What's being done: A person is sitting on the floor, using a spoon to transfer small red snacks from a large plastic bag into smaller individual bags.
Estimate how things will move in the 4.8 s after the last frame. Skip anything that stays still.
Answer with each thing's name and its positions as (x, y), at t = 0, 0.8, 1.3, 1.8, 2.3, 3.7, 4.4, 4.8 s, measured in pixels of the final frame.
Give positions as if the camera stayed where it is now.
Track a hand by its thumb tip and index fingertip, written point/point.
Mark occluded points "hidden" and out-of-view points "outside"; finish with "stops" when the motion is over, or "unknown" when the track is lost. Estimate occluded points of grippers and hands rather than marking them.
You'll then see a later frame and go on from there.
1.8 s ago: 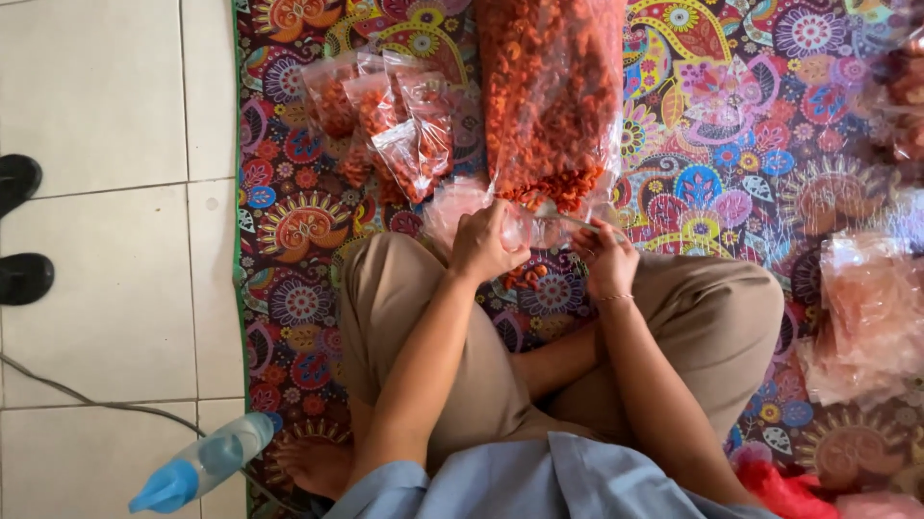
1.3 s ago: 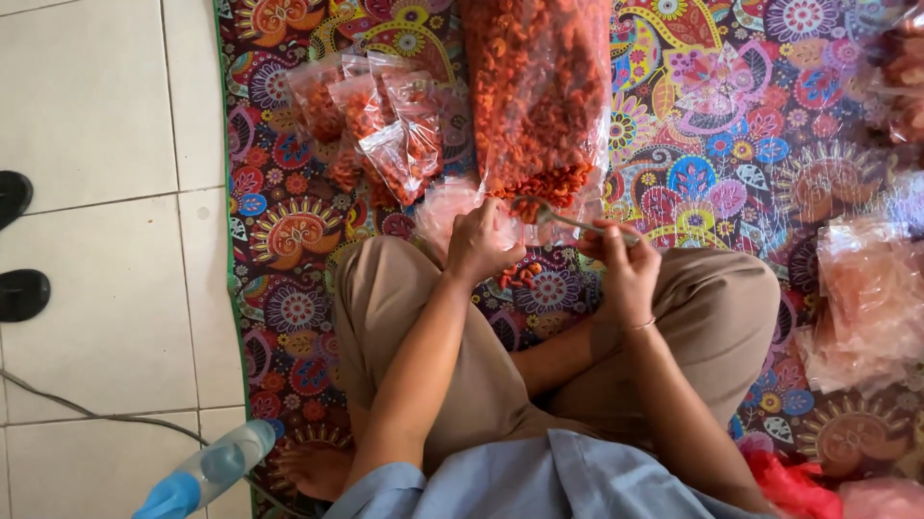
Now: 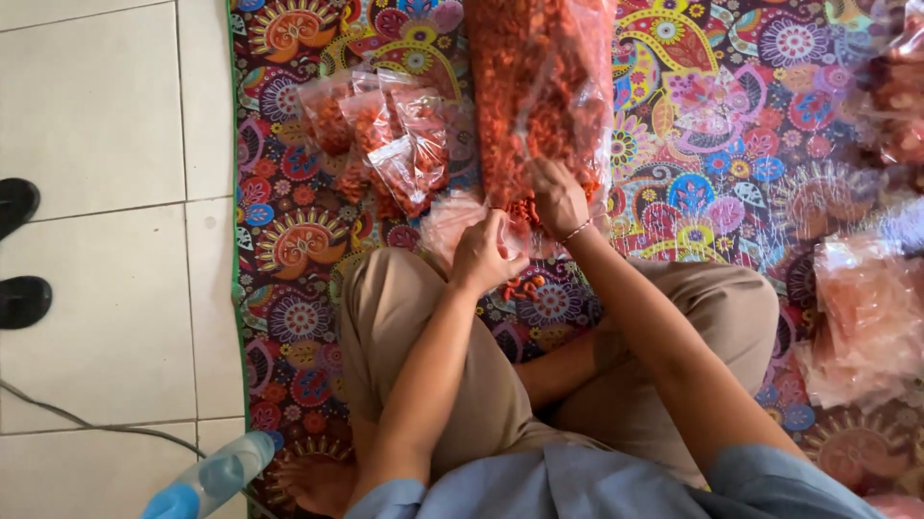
metal spoon: hidden (576, 201) (577, 202) (563, 236) (588, 212) (575, 217) (569, 210) (584, 210)
right hand: (543, 185)/(529, 164) (609, 203)/(595, 204) (615, 205)/(601, 205) (596, 235)/(582, 245) (624, 210)/(610, 213) (631, 217)/(601, 219) (614, 205)/(599, 208) (639, 202)/(616, 208)

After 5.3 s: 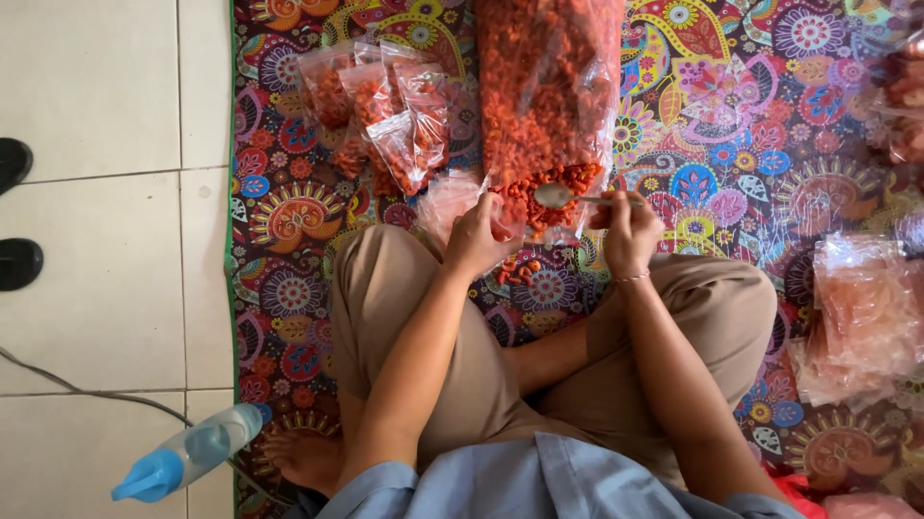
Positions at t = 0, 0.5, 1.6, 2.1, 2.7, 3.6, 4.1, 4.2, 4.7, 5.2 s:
metal spoon: (580, 199) (558, 201) (564, 191) (563, 192) (559, 215) (561, 206) (581, 198) (576, 203) (581, 210) (564, 212)
right hand: (623, 191)/(604, 200) (599, 195)/(583, 199) (591, 191)/(578, 193) (598, 193)/(584, 195) (603, 207)/(582, 212) (576, 201)/(571, 204) (628, 197)/(610, 201) (626, 199)/(604, 203) (620, 198)/(603, 208) (599, 205)/(589, 208)

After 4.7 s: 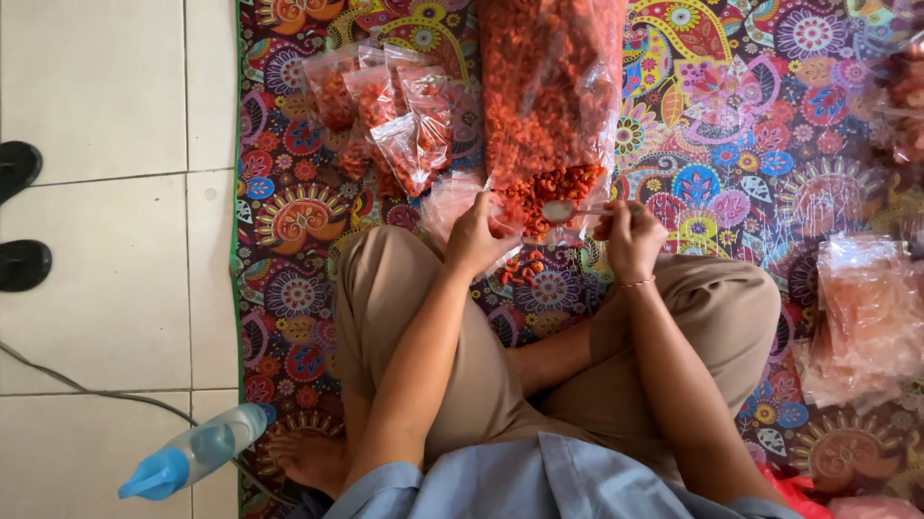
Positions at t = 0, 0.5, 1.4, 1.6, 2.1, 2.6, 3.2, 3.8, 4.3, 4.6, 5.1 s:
metal spoon: (583, 212) (566, 214) (547, 233) (558, 220) (565, 214) (566, 215) (567, 221) (577, 207) (575, 217) (563, 213) (583, 210)
right hand: (623, 201)/(605, 211) (602, 207)/(591, 210) (565, 232)/(553, 236) (596, 218)/(575, 227) (594, 206)/(581, 215) (601, 204)/(586, 213) (597, 210)/(583, 219) (624, 201)/(604, 206) (601, 208)/(591, 214) (592, 207)/(578, 212) (629, 202)/(613, 206)

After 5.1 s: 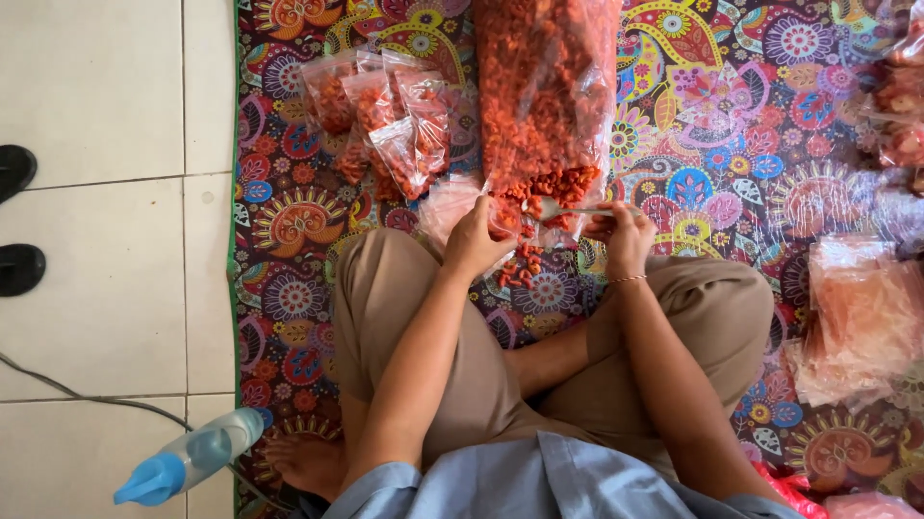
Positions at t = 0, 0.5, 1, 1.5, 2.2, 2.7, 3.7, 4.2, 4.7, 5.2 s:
metal spoon: (576, 211) (548, 220) (582, 205) (576, 231) (559, 217) (581, 202) (569, 249) (575, 300) stops
small clear zip bag: (502, 228) (504, 229) (501, 226) (505, 227) (509, 230) (505, 227) (506, 225) (546, 229) (557, 240) (557, 253)
left hand: (520, 240)/(495, 212) (518, 242)/(497, 212) (517, 241)/(494, 211) (520, 244)/(499, 213) (523, 246)/(502, 218) (522, 244)/(498, 213) (523, 240)/(500, 211) (565, 243)/(544, 210) (566, 241)/(565, 218) (561, 239)/(563, 235)
right hand: (622, 201)/(606, 206) (582, 218)/(569, 224) (622, 203)/(605, 206) (599, 216)/(583, 224) (603, 203)/(589, 209) (625, 201)/(609, 205) (582, 250)/(591, 266) (544, 257)/(554, 235) (583, 244)/(584, 248) (573, 247)/(578, 246)

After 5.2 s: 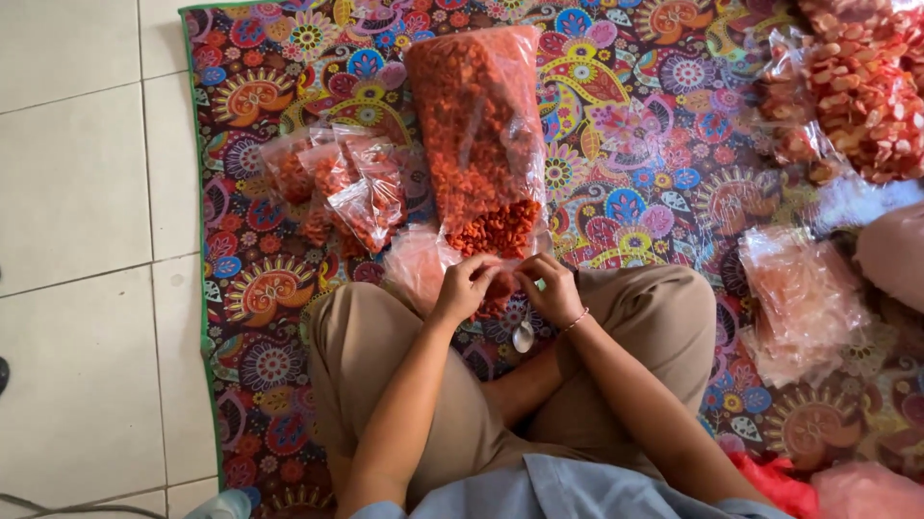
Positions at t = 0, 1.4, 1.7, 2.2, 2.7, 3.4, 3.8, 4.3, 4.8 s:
small clear zip bag: (501, 281) (501, 295) (501, 298) (499, 295) (494, 290) (488, 277) (376, 227) (321, 180) (330, 185)
left hand: (502, 268)/(503, 264) (500, 276)/(501, 273) (502, 276)/(503, 276) (495, 272)/(493, 277) (486, 266)/(484, 264) (504, 282)/(484, 262) (404, 226)/(371, 217) (341, 188)/(289, 171) (414, 270)/(401, 259)
right hand: (515, 273)/(518, 272) (512, 280)/(514, 275) (506, 281)/(509, 279) (510, 280)/(517, 281) (511, 272)/(514, 272) (500, 280)/(503, 276) stops

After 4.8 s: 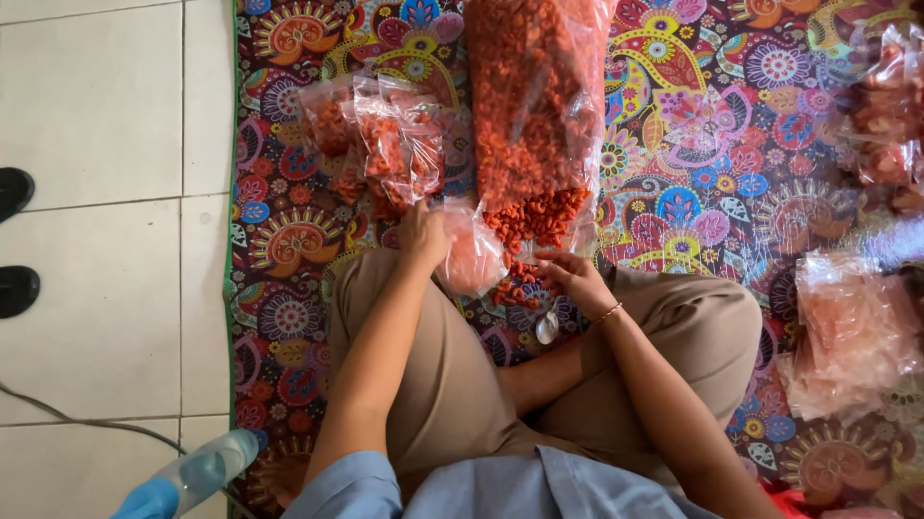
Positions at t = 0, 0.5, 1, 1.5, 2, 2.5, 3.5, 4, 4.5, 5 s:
metal spoon: (553, 311) (553, 311) (553, 311) (553, 311) (553, 311) (553, 311) (553, 311) (553, 311) (553, 311) (566, 297)
small clear zip bag: hidden (465, 235) (503, 281) (541, 250) (537, 258) (536, 259) (536, 266) (536, 275) (487, 242) (495, 240)
left hand: (454, 237)/(442, 223) (464, 233)/(462, 239) (525, 283)/(495, 277) (531, 252)/(498, 232) (543, 268)/(535, 278) (528, 269)/(528, 251) (532, 281)/(542, 248) (550, 298)/(542, 262) (513, 241)/(489, 215) (524, 249)/(502, 220)
right hand: (543, 263)/(540, 255) (543, 261)/(539, 255) (521, 268)/(513, 269) (564, 251)/(562, 250) (539, 276)/(537, 264) (556, 270)/(545, 269) (533, 275)/(534, 274) (539, 275)/(533, 275) (565, 272)/(584, 273) (571, 254)/(595, 249)

